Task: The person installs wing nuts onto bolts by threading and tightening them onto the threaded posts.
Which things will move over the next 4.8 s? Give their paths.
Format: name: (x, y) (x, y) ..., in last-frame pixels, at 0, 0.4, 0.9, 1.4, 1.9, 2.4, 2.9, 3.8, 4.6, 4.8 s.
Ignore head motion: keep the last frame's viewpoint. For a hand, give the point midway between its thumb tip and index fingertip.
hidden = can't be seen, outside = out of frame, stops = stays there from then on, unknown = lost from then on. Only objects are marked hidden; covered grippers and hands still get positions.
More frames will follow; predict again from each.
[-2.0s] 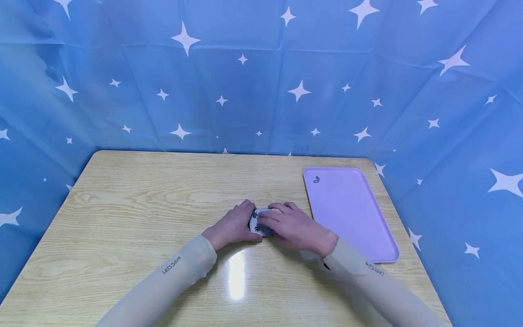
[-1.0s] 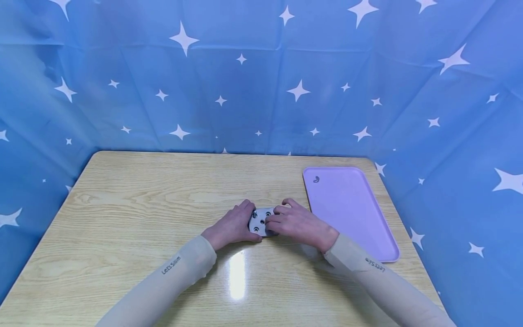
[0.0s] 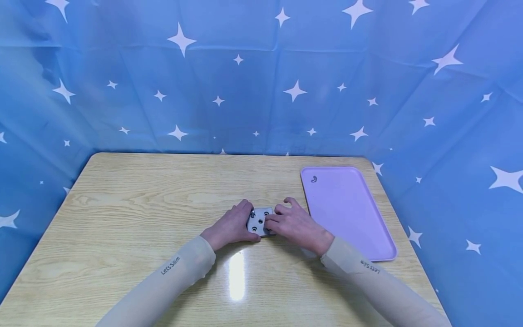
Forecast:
metal wing nut: hidden hidden (270, 226) (270, 226) (269, 219) (263, 214) (260, 211) (257, 208) (250, 211) (247, 214)
left hand: (263, 227) (264, 228) (260, 220) (253, 221) (247, 226) (245, 234) (245, 238) (250, 225) (243, 235) (245, 239)
right hand: (275, 228) (276, 229) (283, 224) (279, 235) (279, 227) (273, 215) (268, 209) (274, 215) (271, 216) (268, 213)

